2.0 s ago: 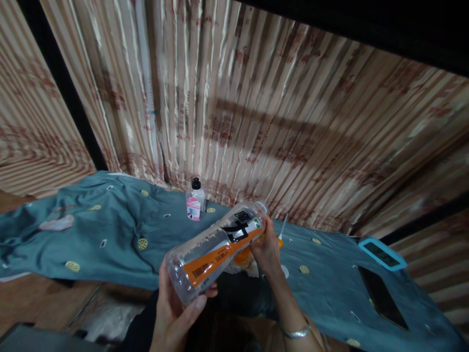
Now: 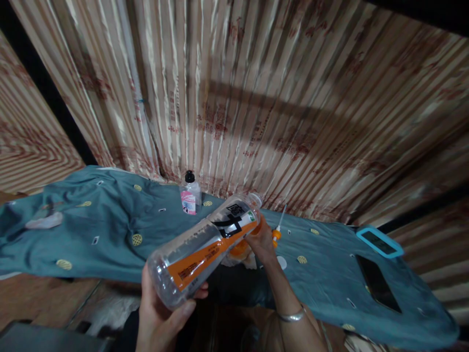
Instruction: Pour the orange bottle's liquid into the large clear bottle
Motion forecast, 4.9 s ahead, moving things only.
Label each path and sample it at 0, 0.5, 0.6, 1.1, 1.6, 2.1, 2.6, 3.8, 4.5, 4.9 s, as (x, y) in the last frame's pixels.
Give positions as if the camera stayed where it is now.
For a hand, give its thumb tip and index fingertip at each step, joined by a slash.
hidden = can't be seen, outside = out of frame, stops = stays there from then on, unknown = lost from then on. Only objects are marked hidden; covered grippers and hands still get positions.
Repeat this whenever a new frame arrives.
left hand: (199, 287)/(168, 257) (199, 289)/(168, 258) (200, 289)/(168, 257) (201, 291)/(166, 256) (202, 291)/(165, 256) (204, 292)/(166, 257) (204, 293)/(163, 251) (207, 294)/(163, 253) stops

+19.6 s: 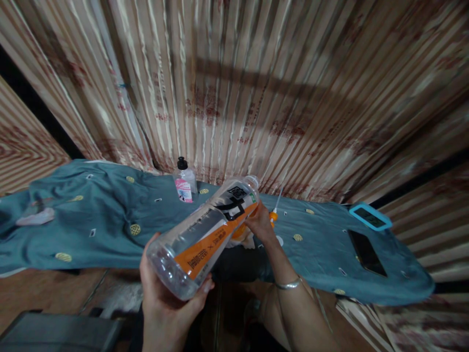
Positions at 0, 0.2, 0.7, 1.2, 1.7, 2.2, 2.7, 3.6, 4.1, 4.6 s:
large clear plastic bottle with orange label: (203, 237) (202, 237) (202, 234) (205, 231) stops
left hand: (218, 272)/(162, 240) (217, 272)/(164, 241) (215, 269)/(168, 244) (214, 268)/(171, 247) (214, 270)/(170, 243) (216, 269)/(173, 245) (215, 270)/(172, 245) (217, 271)/(173, 244) (215, 274)/(175, 243) (205, 267)/(177, 241)
right hand: (232, 214)/(242, 193) (232, 214)/(243, 192) (232, 213)/(242, 192) (233, 214)/(247, 188) (237, 213)/(253, 186) (235, 213)/(248, 187) (233, 212)/(250, 187) (236, 212)/(258, 185) (239, 213)/(253, 189) (256, 207)/(265, 185)

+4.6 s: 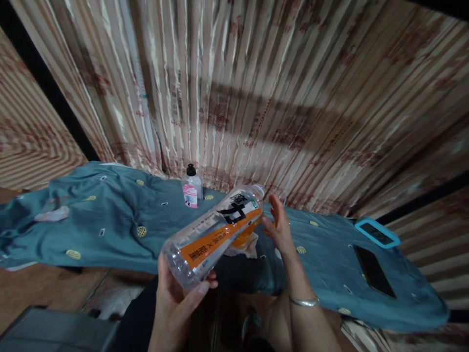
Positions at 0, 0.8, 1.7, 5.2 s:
large clear plastic bottle with orange label: (213, 235) (211, 236) (210, 238) (200, 245)
right hand: (260, 216)/(269, 194) (269, 207)/(266, 211) (242, 223)/(249, 205) (240, 222)/(247, 207)

